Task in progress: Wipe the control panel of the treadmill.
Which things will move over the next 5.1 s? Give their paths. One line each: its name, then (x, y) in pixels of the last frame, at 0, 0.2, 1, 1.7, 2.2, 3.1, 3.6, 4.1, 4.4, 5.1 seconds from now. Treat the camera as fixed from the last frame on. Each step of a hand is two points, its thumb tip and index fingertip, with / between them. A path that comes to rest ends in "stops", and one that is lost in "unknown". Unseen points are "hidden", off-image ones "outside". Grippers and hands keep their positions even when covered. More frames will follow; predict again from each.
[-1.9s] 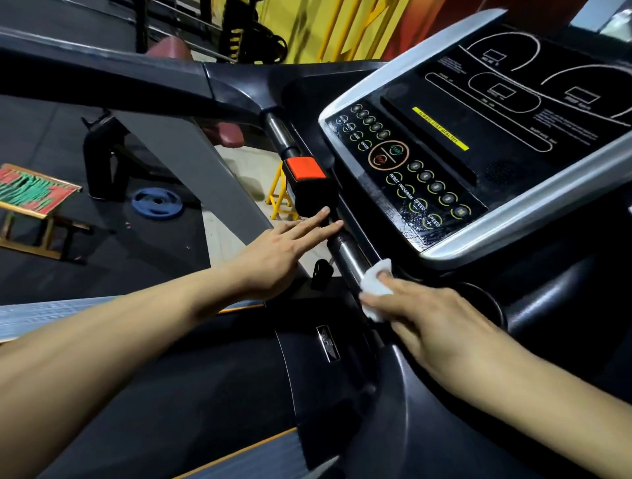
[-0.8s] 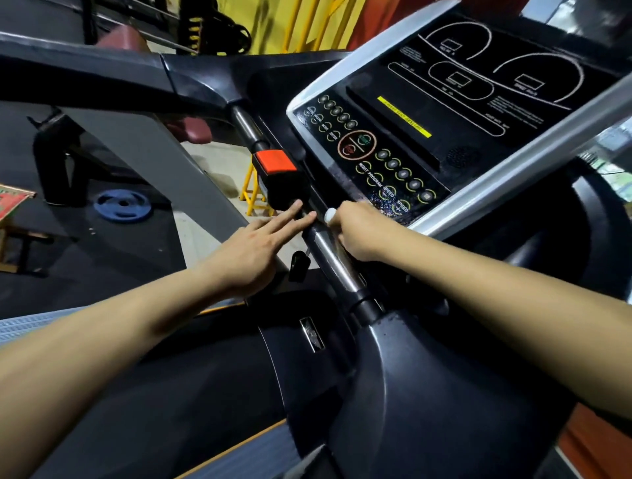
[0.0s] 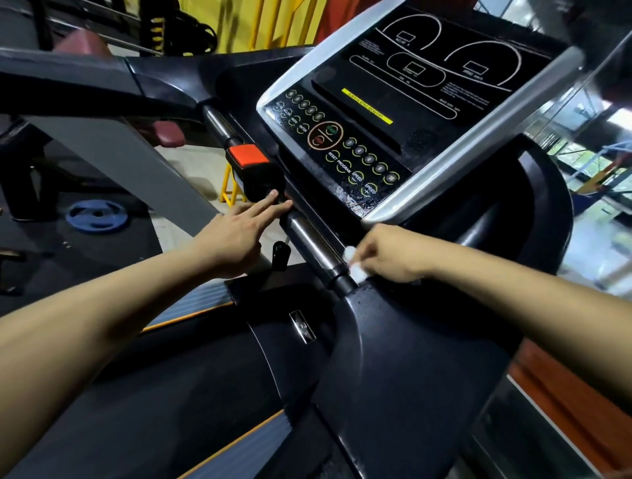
white cleaning wipe: (354, 265) (328, 241) (457, 209) (468, 196) (461, 193) (457, 270) (374, 274) (389, 283) (407, 243) (372, 268)
left hand: (246, 239)/(289, 198) (250, 239)/(289, 198) (332, 254)/(342, 228) (349, 249)/(344, 254) (349, 248)/(344, 256) (349, 248)/(346, 255) (346, 245)/(340, 249) stops
right hand: (366, 264)/(354, 274) (343, 245)/(323, 240) (470, 226)/(458, 223) (477, 209)/(473, 192) (456, 210)/(462, 201) (466, 283)/(466, 275) (379, 274)/(370, 287) (389, 281)/(387, 297) (422, 246)/(412, 245) (389, 285)/(379, 284)

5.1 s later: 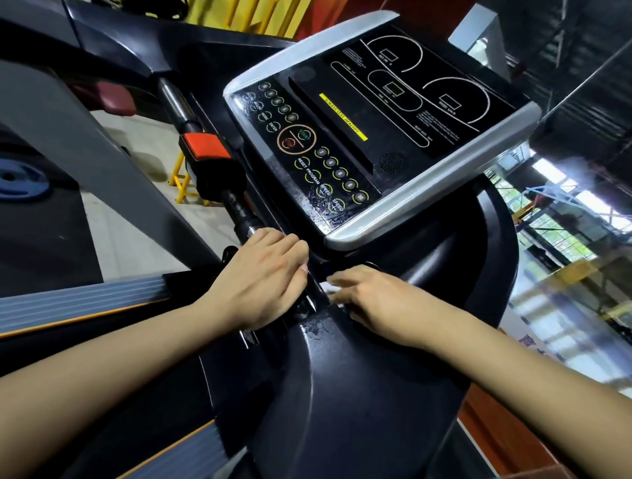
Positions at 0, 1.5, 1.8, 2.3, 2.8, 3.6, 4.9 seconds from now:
white cleaning wipe: (330, 289) hidden (344, 276) (279, 228) (255, 197) (356, 300) (530, 272)
left hand: (305, 264)/(295, 269) (307, 264)/(297, 269) (264, 276)/(275, 241) (264, 280)/(275, 238) (258, 279)/(268, 237) (263, 277)/(274, 240) (506, 299)/(483, 271)
right hand: (345, 310)/(335, 307) (362, 298)/(363, 310) (357, 273)/(336, 273) (285, 245)/(269, 240) (253, 194)/(245, 216) (362, 315)/(348, 312) (526, 275)/(528, 259)

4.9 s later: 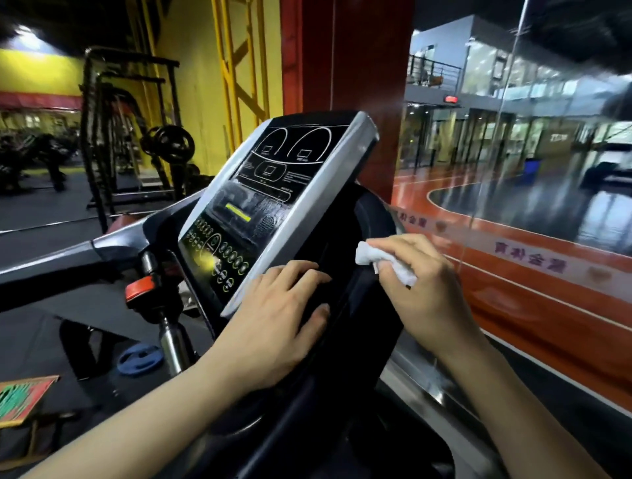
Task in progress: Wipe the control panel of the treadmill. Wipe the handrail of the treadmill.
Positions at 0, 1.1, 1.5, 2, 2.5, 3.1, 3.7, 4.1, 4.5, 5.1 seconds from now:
white cleaning wipe: (383, 261) (388, 200) (352, 170) (341, 165) (331, 160) (351, 178) (324, 167) (366, 152) (338, 108) (313, 115)
left hand: (328, 306)/(329, 284) (416, 194)/(388, 195) (394, 197)/(373, 203) (387, 200)/(373, 199) (387, 201)/(373, 200) (388, 198)/(373, 201) (390, 196)/(374, 199) (392, 196)/(379, 197) (392, 166)/(378, 147) (391, 154)/(376, 147)
right hand: (387, 264)/(366, 250) (386, 203)/(382, 194) (355, 182)/(369, 189) (309, 164)/(300, 171) (337, 165)/(324, 168) (358, 191)/(357, 192) (327, 170)/(321, 176) (370, 161)/(367, 155) (346, 121)/(337, 105) (321, 126)/(313, 112)

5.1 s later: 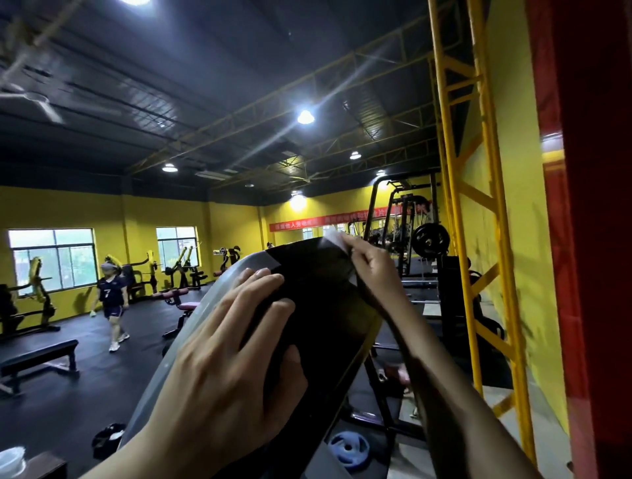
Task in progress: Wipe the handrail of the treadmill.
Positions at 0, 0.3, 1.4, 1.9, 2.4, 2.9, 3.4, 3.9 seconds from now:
white cleaning wipe: (336, 238) (354, 235) (303, 282) (309, 391) (331, 385) (349, 380) (216, 460) (158, 428)
left hand: (287, 336)/(288, 312) (290, 338)/(290, 307) (286, 340)/(278, 323) outside/(260, 452) unknown
right hand: (352, 251)/(342, 233) (368, 244)/(356, 236) (310, 318)/(306, 285) (334, 446)/(324, 416) unknown

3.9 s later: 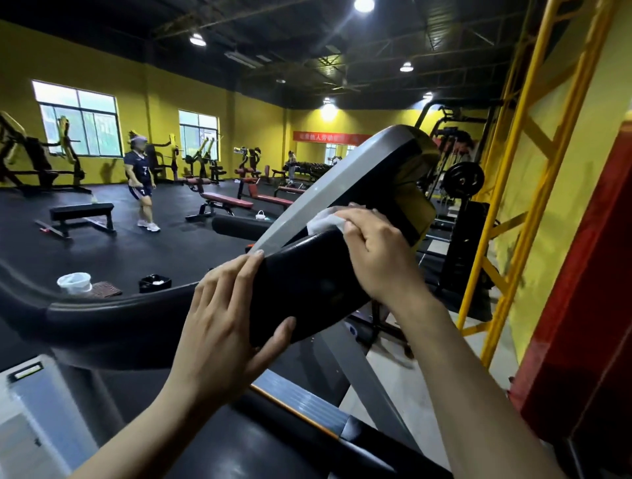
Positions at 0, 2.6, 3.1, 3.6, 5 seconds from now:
white cleaning wipe: (327, 221) (268, 290) (240, 278) (215, 267) (202, 301)
left hand: (289, 316)/(259, 256) (175, 338)/(195, 281) unknown
right hand: (348, 219)/(331, 212) (234, 344)/(253, 306) unknown

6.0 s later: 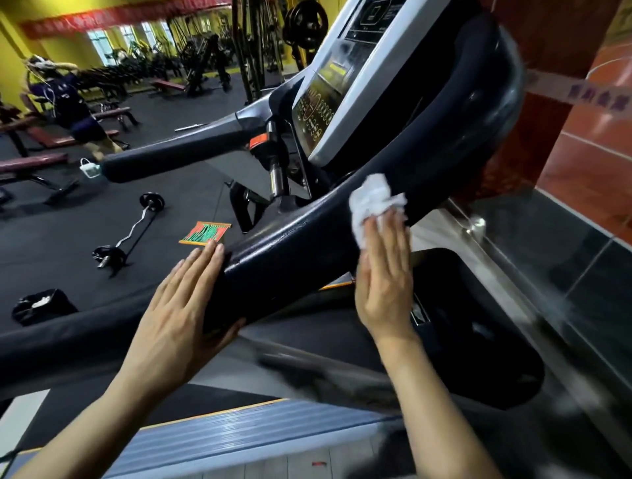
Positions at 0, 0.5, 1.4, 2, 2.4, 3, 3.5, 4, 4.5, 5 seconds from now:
white cleaning wipe: (375, 205) (341, 184) (160, 268) (172, 279) (186, 285) (211, 247) (198, 252) (145, 296) (150, 324) (148, 339)
left hand: (242, 315)/(217, 248) (236, 314)/(204, 254) (133, 346)/(117, 296) (119, 352)/(103, 299) (120, 353)/(106, 300) (119, 361)/(107, 301) (118, 363)/(110, 302) (114, 365)/(110, 302) (116, 367)/(109, 301) (119, 366)/(111, 301)
right hand: (367, 249)/(373, 213) (327, 229)/(337, 191) (145, 310)/(152, 275) (191, 298)/(196, 260) (222, 307)/(207, 268) (223, 259)/(218, 243) (209, 269)/(197, 235) (143, 314)/(135, 294) (161, 338)/(150, 322) (153, 358)/(144, 340)

